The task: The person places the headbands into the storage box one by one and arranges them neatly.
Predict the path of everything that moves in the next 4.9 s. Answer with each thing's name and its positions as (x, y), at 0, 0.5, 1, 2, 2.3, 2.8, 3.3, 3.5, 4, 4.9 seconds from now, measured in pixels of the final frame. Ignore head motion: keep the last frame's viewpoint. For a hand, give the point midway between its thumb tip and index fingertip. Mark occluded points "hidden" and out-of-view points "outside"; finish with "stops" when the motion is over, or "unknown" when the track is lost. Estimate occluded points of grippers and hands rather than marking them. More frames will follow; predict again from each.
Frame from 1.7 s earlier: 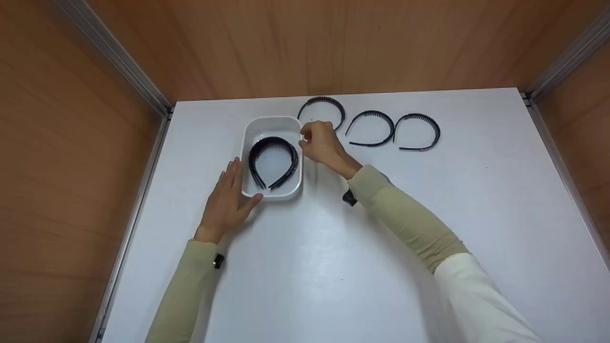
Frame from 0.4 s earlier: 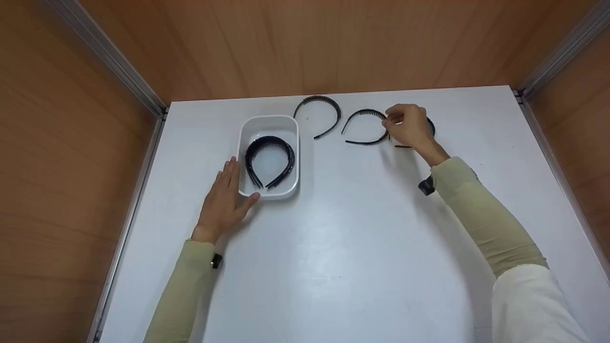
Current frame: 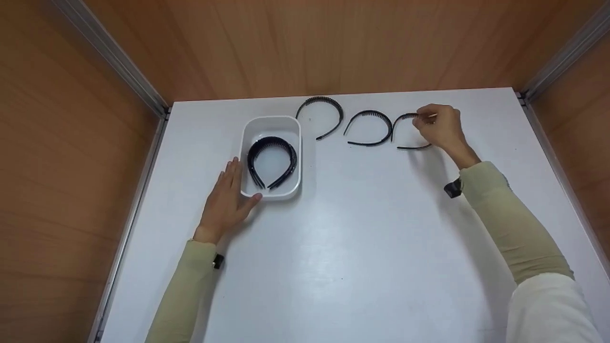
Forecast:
black toothed headband: (415, 131) (415, 131) (415, 131) (416, 132) (416, 134) (417, 136) (416, 135) (414, 134) (402, 133) hidden
right hand: (411, 117) (430, 124) (432, 130) (433, 135) (432, 136) (433, 135) (433, 131) (431, 130) (420, 126) unknown

